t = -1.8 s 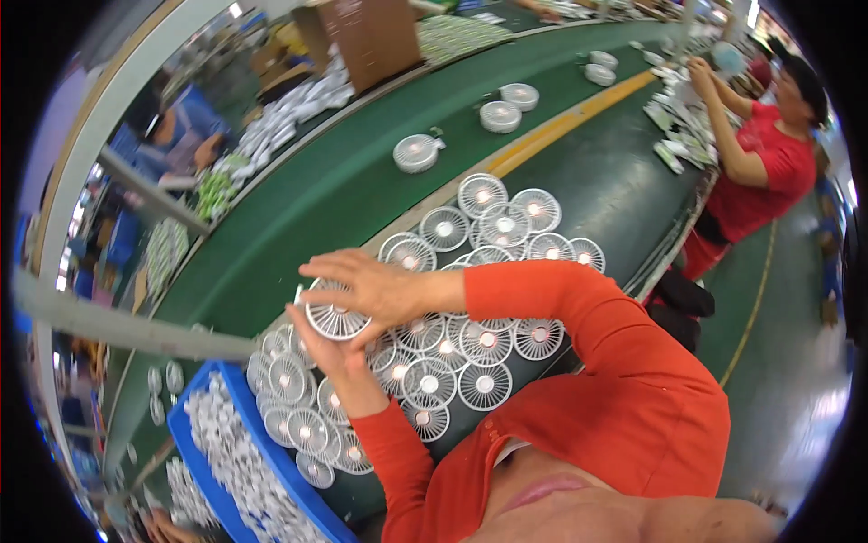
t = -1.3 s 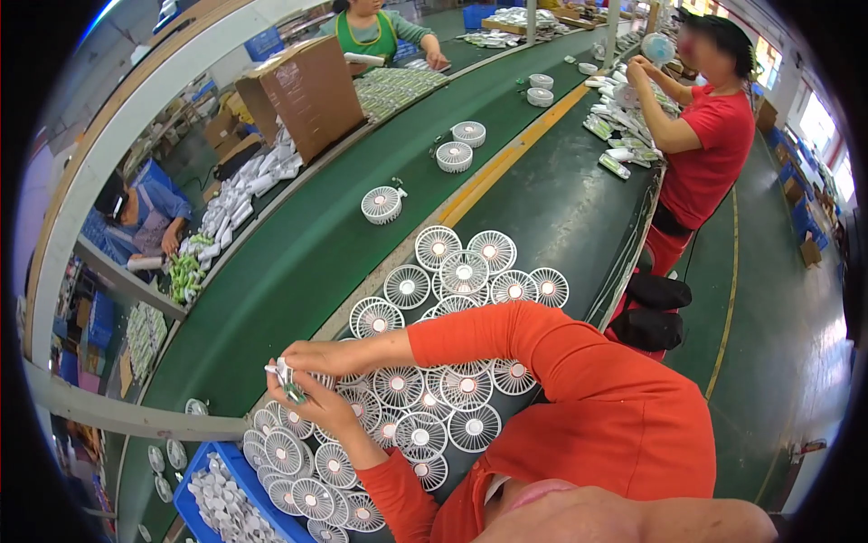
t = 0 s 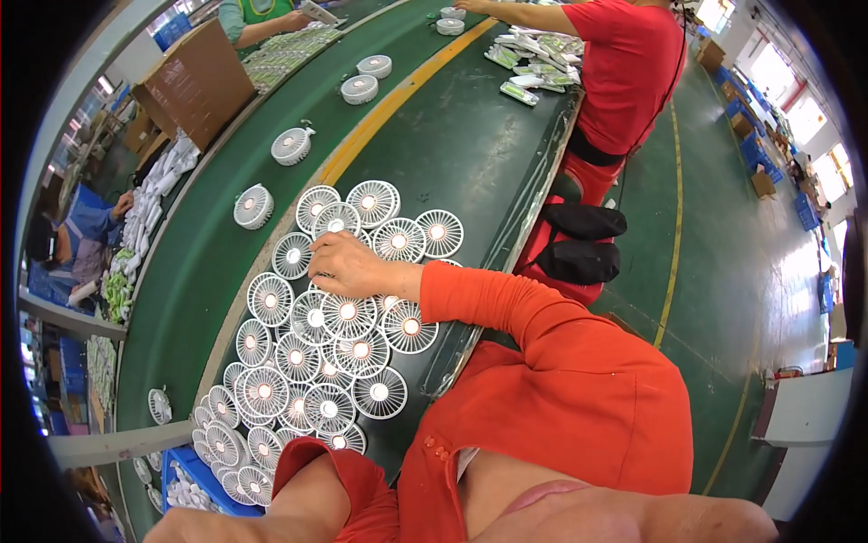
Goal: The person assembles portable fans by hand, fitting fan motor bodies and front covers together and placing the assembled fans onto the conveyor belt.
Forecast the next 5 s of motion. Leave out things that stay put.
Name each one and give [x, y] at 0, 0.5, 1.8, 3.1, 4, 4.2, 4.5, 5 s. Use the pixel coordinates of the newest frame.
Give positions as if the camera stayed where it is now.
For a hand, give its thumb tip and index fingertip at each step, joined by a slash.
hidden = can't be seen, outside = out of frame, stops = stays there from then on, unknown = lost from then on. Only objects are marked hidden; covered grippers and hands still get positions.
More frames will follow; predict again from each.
white fan motor body: [159, 405] [159, 405] [159, 405] [193, 357] [183, 446] [164, 476] [160, 472] [136, 505]
white round fan cover: hidden hidden [347, 311] [326, 298] [213, 373] [193, 388] [190, 382] [175, 408]
right hand: [316, 284]/[315, 277] [329, 278]/[323, 272] [365, 337]/[315, 313] [351, 318]/[301, 288] [243, 382]/[194, 354] [200, 357]/[185, 339] [194, 321]/[198, 348] [211, 385]/[181, 343]

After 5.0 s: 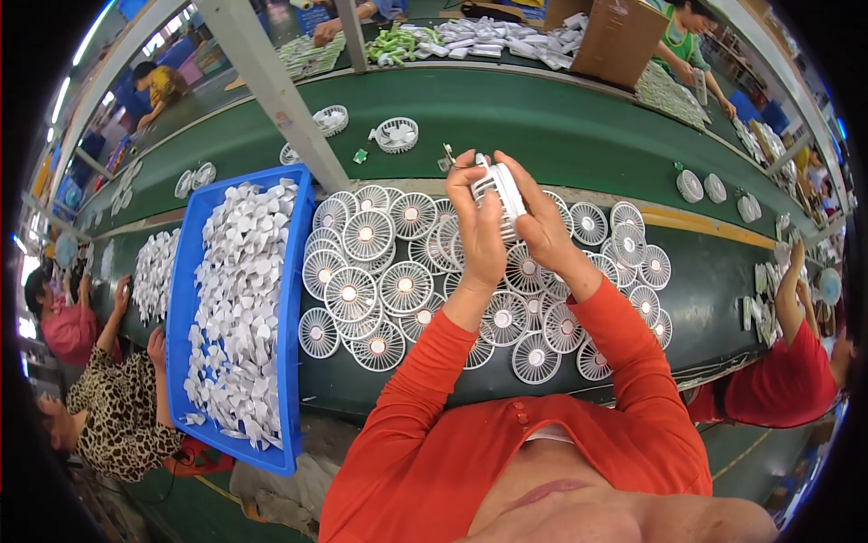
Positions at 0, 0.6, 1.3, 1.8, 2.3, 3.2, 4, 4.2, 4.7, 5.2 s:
white fan motor body: [495, 198] [529, 194] [556, 154] [681, 170] stops
white round fan cover: [507, 194] [527, 192] [559, 153] [683, 174] stops
white fan motor body: [396, 134] [396, 134] [396, 134] [469, 134] [509, 178] [495, 176] [626, 157] stops
white round fan cover: hidden [548, 221] [548, 221] [539, 224] [536, 187] [487, 178] [629, 154] stops
white fan motor body: [330, 121] [330, 121] [330, 121] [330, 121] [330, 121] [330, 121] [450, 131] [459, 148] [488, 156] [481, 184]
white round fan cover: hidden hidden hidden hidden hidden [550, 209] [560, 207] [561, 204] [571, 197] [564, 164]
left hand: [486, 195]/[479, 167] [497, 207]/[478, 181] [497, 161]/[475, 138] [439, 139]/[428, 139] [475, 163]/[484, 162] [478, 184]/[456, 157] [472, 137]/[459, 138] [471, 136]/[464, 128] [480, 145]/[475, 135] [483, 198]/[470, 165]
right hand: [521, 220]/[500, 156] [507, 210]/[492, 169] [536, 142]/[538, 138] [535, 255]/[535, 207] [523, 220]/[538, 158] [491, 184]/[475, 166] [531, 245]/[528, 200] [529, 243]/[527, 198] [540, 209]/[542, 176] [566, 161]/[567, 142]

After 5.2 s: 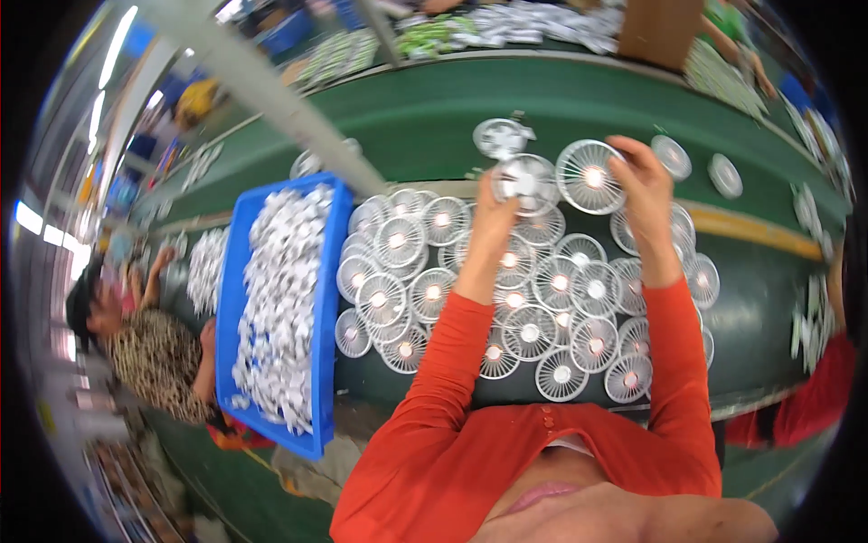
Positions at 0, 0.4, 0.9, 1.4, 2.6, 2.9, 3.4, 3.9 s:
white fan motor body: [525, 185] [502, 231] [501, 231] [564, 189] [687, 181] stops
white round fan cover: [593, 176] [522, 220] [519, 225] [574, 189] [689, 177] stops
white fan motor body: [499, 138] [499, 138] [499, 138] [499, 138] [560, 202] [544, 226] [536, 221] [518, 202]
white round fan cover: hidden hidden hidden hidden [569, 196] [550, 219] [544, 215] [527, 199]
left hand: [524, 201]/[511, 166] [527, 173]/[548, 171] [520, 192]/[540, 178] [549, 185]/[539, 170] [530, 179]/[554, 178] [514, 184]/[547, 180] [507, 184]/[536, 178] [507, 203]/[511, 183]
right hand: [608, 164]/[610, 142] [558, 200]/[551, 164] [551, 239]/[550, 171] [564, 182]/[563, 155] [558, 227]/[572, 163] [538, 249]/[537, 191] [538, 212]/[537, 178] [528, 220]/[522, 177]

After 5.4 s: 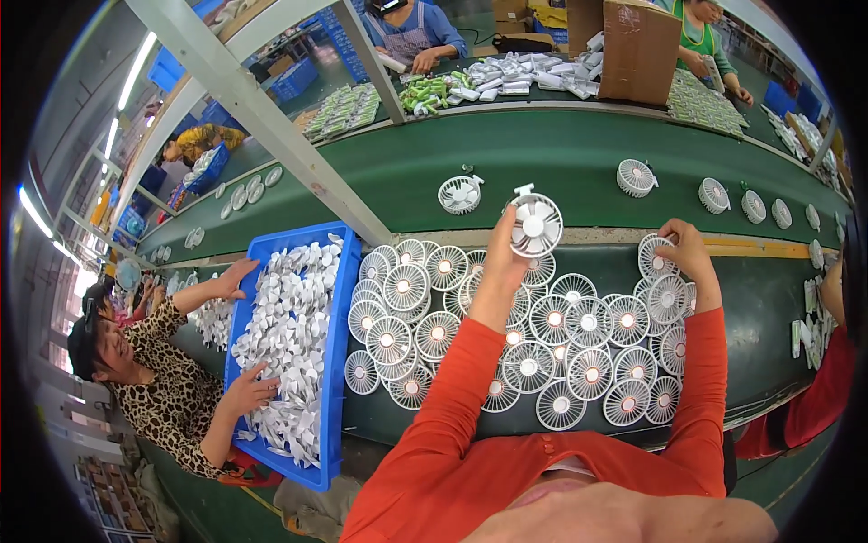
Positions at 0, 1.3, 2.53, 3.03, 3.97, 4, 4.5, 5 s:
white fan motor body: [533, 225] [539, 242] [704, 208] stops
white round fan cover: [659, 258] [547, 240] [706, 205] stops
white fan motor body: [460, 194] [460, 194] [543, 192] [595, 225] [526, 239] [522, 238] [724, 216] [724, 216]
white round fan cover: hidden [658, 252] [649, 255] [607, 227] [538, 239] [536, 237] [730, 214] [730, 214]
white round fan cover: hidden [665, 297] [665, 297] [665, 297] [665, 297] [665, 297] [665, 297] [602, 270]
left hand: [504, 207]/[524, 201] [538, 247]/[522, 215] [526, 179]/[519, 166] [558, 229]/[560, 207] [483, 234]/[495, 222] [493, 232]/[499, 223] [564, 280]/[564, 258] [567, 272]/[563, 248]
right hand: [657, 254]/[663, 236] [555, 246]/[534, 220] [630, 268]/[642, 233] [571, 253]/[584, 201] [505, 252]/[505, 216] [508, 244]/[506, 216] [672, 254]/[688, 236] [608, 249]/[619, 236]

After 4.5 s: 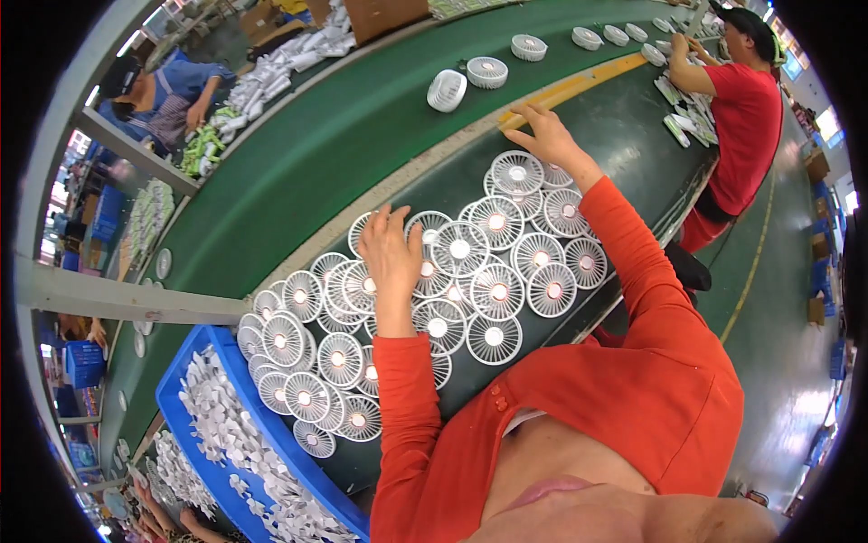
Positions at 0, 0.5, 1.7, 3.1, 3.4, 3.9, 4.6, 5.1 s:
white round fan cover: [517, 172] [437, 197] [464, 169] hidden hidden hidden hidden hidden
white round fan cover: [370, 235] [375, 241] [391, 221] hidden hidden hidden hidden hidden
white round fan cover: hidden hidden hidden [390, 187] [427, 164] [429, 163] [428, 165] [416, 174]
left hand: [411, 231]/[397, 212] [407, 222]/[389, 204] [376, 220]/[359, 206] [480, 304]/[473, 276] [481, 299]/[471, 274] [488, 259]/[479, 242] [488, 261]/[480, 245] [474, 268]/[470, 252]
right hand: [500, 136]/[506, 110] [434, 174]/[438, 154] [561, 247]/[571, 208] [404, 210]/[379, 180] [430, 184]/[419, 153] [433, 185]/[422, 155] [437, 183]/[421, 154] [417, 197]/[407, 164]

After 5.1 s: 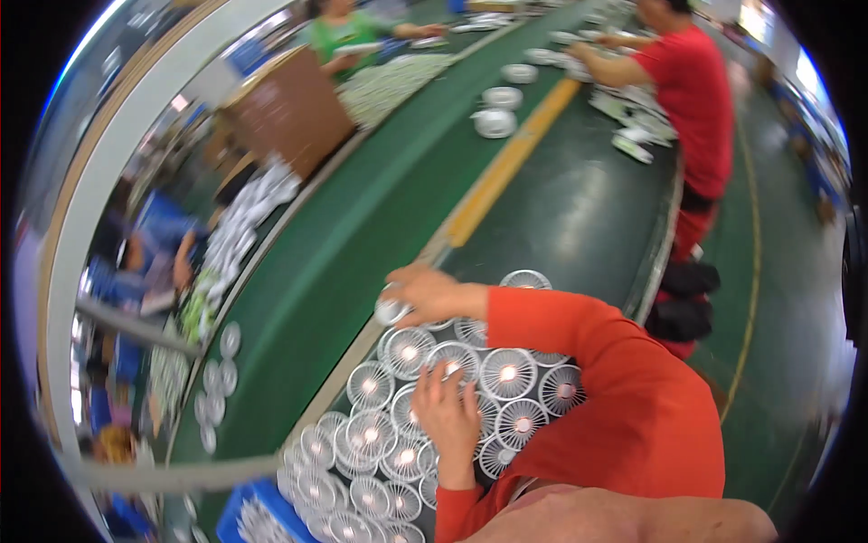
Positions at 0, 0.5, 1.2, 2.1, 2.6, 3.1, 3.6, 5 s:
white round fan cover: [395, 305] [406, 292] [404, 290] [406, 288] [405, 293] [381, 370] [399, 432] [407, 432]
left hand: [468, 386]/[460, 374] [478, 378]/[466, 367] [481, 375]/[468, 364] [485, 372]/[471, 365] [481, 375]/[467, 364] [376, 399]/[357, 380] [393, 428]/[377, 417] [410, 435]/[389, 423]
right hand: [401, 327]/[384, 297] [415, 313]/[395, 285] [415, 310]/[396, 286] [416, 305]/[397, 281] [414, 310]/[394, 286] [412, 390]/[364, 367] [302, 288]/[282, 273] [256, 325]/[244, 307]

